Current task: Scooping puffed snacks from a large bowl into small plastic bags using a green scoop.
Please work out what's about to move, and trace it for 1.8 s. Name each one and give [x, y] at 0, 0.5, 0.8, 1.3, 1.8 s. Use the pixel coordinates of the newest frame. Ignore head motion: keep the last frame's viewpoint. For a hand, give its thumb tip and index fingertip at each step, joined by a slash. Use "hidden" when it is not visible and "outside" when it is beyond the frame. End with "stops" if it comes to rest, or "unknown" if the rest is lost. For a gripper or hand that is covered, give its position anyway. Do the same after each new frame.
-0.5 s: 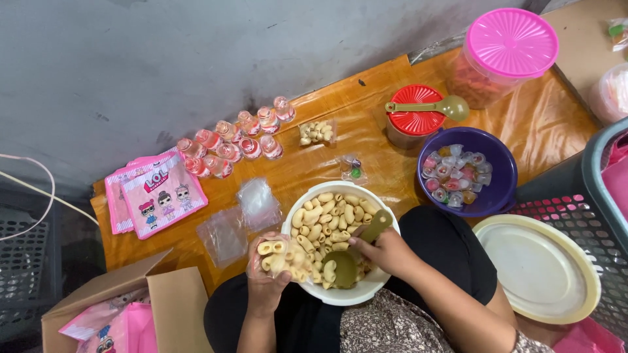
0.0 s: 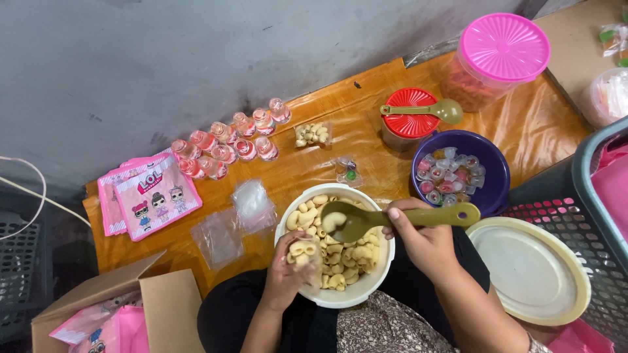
green plastic scoop: [392, 218] [365, 238] [347, 246] [345, 287] [345, 287]
small clear bag of puffed snacks: [304, 259] [303, 261] [304, 267] [310, 279] [305, 253]
left hand: [315, 267]/[305, 236] [316, 269]/[309, 246] [307, 267]/[309, 243] [317, 305]/[304, 232] [334, 267]/[307, 241]
right hand: [393, 210]/[386, 214] [357, 254]/[348, 241] [370, 257]/[332, 239] [325, 278]/[320, 275] [321, 263]/[321, 261]

